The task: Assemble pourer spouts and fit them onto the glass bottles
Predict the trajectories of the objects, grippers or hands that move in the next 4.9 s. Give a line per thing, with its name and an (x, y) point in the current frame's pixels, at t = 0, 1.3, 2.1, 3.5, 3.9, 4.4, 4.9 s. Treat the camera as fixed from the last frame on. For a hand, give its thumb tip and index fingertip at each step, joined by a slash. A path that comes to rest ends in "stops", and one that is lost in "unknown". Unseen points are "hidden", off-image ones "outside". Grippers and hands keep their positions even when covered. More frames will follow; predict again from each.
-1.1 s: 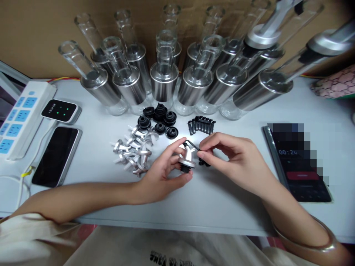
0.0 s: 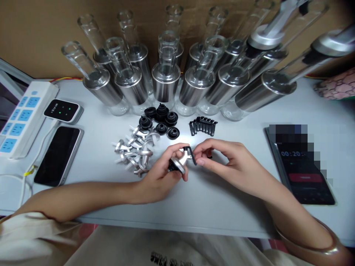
silver pourer spout with black stopper: (179, 163) (182, 176) (185, 179) (180, 173) (181, 173) (182, 171) (187, 167)
black plastic lever: (191, 154) (194, 169) (199, 165) (193, 167) (192, 168) (194, 164) (200, 161)
left hand: (184, 170)/(191, 148) (188, 191)/(200, 161) (191, 198)/(202, 161) (181, 186)/(189, 158) (182, 186)/(190, 158) (187, 181)/(191, 156) (187, 182)/(201, 151)
right hand: (194, 159)/(194, 158) (189, 183)/(185, 161) (187, 182)/(189, 162) (211, 154)/(200, 156) (215, 154)/(203, 155) (214, 151)/(199, 155) (202, 158)/(193, 153)

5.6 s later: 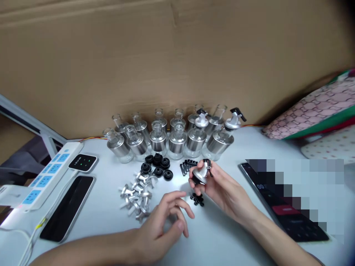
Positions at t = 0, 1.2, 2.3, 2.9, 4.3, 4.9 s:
silver pourer spout with black stopper: (201, 174) (225, 184) (189, 190) (184, 174) (174, 115) (177, 124)
black plastic lever: (208, 163) (240, 182) hidden hidden (171, 102) (176, 115)
glass bottle with steel sleeve: (177, 142) (192, 185) (175, 217) (171, 220) (177, 142) (177, 146)
left hand: (183, 224)/(186, 196) (197, 179)/(204, 134) (190, 210)/(192, 198) (183, 188)/(179, 165) (183, 124)/(182, 113) (186, 132)/(182, 121)
right hand: (208, 166)/(197, 170) (233, 168)/(235, 189) (187, 156)/(194, 187) (179, 146)/(186, 166) (258, 109)/(243, 130) (245, 133)/(256, 152)

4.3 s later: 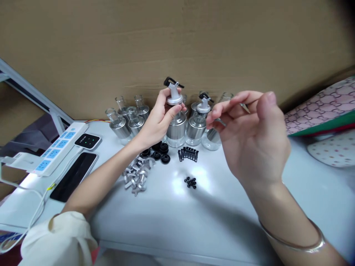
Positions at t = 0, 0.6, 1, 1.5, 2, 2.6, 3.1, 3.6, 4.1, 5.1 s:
silver pourer spout with black stopper: (175, 95) (179, 108) (181, 110) stops
black plastic lever: (172, 81) (178, 98) (181, 99) stops
silver pourer spout body: hidden hidden hidden hidden (147, 164) (157, 159) (169, 168) (169, 175) (167, 179) (166, 181)
left hand: (183, 105)/(184, 94) (186, 115)/(184, 105) (187, 119)/(182, 98) (142, 168)/(138, 146) (145, 192)/(144, 162) (146, 194)/(144, 161) (159, 182)/(159, 173) (172, 188)/(170, 175) (169, 189)/(169, 180) (164, 190)/(162, 186)
right hand: (258, 84)/(240, 106) (240, 109)/(247, 126) (225, 122)/(237, 136) (161, 162)/(159, 163) (151, 162)/(148, 161) (161, 162)/(158, 160) (176, 171)/(168, 168) (173, 179)/(166, 176) (172, 184)/(162, 180) (191, 178)/(182, 178)

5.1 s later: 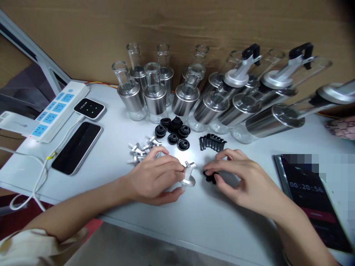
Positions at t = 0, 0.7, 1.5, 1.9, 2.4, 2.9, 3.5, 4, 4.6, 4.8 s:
silver pourer spout body: (188, 176) (188, 175) (188, 175) (188, 176) (188, 175) (188, 176) (190, 180) (191, 182) (195, 179) (196, 179)
left hand: (184, 185)/(184, 182) (184, 184)/(184, 180) (184, 184)/(184, 182) (184, 184)/(183, 182) (184, 184)/(185, 182) (184, 183)/(184, 182) (185, 188)/(186, 186) (186, 189)/(187, 187) (189, 192)/(192, 183) (188, 191)/(192, 183)
right hand: (217, 174)/(204, 172) (213, 173)/(199, 169) (211, 175)/(198, 171) (208, 175)/(196, 170) (207, 176)/(194, 166) (205, 172)/(194, 165) (206, 174)/(204, 168) (205, 174)/(205, 169) (206, 173)/(209, 168) (206, 173)/(210, 166)

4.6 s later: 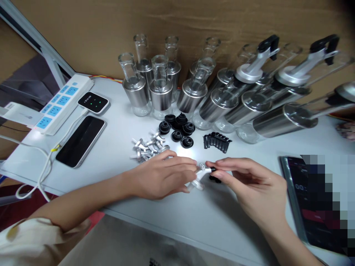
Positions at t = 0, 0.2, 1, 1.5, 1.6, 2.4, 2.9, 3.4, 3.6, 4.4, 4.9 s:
silver pourer spout body: (200, 177) (200, 176) (200, 176) (203, 181) (206, 179) (211, 160) (211, 161) (216, 159) (215, 160) (212, 162) (206, 168)
black ribbed rubber stopper: (164, 127) (164, 127) (164, 127) (164, 127) (164, 127) (165, 127) (164, 129) (157, 120) (152, 119) (193, 166) (193, 171)
left hand: (193, 189)/(196, 180) (192, 188)/(196, 180) (191, 185)/(195, 182) (191, 193)/(202, 184) (189, 187)/(200, 176) (161, 133)/(169, 126) (165, 135)/(170, 130) (155, 123)/(157, 116) (150, 118)/(150, 114) (187, 173)/(193, 166) (190, 179)/(192, 170)
right hand: (211, 171)/(215, 166) (211, 171)/(215, 164) (211, 173)/(214, 166) (205, 173)/(202, 172) (210, 170)/(204, 167) (222, 160)/(219, 159) (223, 161)/(220, 160) (226, 158)/(224, 157) (226, 159)/(224, 160) (223, 163)/(221, 159) (218, 166)/(214, 164)

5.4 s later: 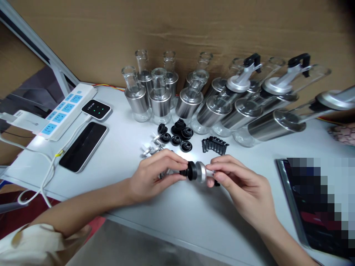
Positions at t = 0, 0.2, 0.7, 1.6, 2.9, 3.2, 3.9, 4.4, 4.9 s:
silver pourer spout body: (202, 172) (201, 175) (200, 177) (199, 186) (196, 195) (192, 201) (193, 213) (195, 216) (196, 218)
small black spout cap: hidden hidden hidden hidden (194, 208) (190, 215) (194, 239) (199, 244) (200, 247)
black ribbed rubber stopper: (190, 171) (190, 174) (192, 176) (199, 180) (198, 186) (193, 190) (193, 201) (194, 203) (195, 205)
left hand: (187, 180)/(189, 173) (186, 180)/(190, 174) (186, 181)/(193, 178) (191, 191)/(201, 178) (195, 195)/(196, 172) (198, 208)/(191, 176) (201, 227)/(183, 190) (200, 229)/(181, 195) (203, 227)/(181, 199)
right hand: (213, 171)/(205, 171) (210, 175)/(204, 173) (206, 178)/(202, 176) (196, 183)/(198, 182) (206, 188)/(201, 179) (201, 191)/(196, 183) (197, 203)/(194, 196) (199, 206)/(194, 202) (200, 208)/(196, 209)

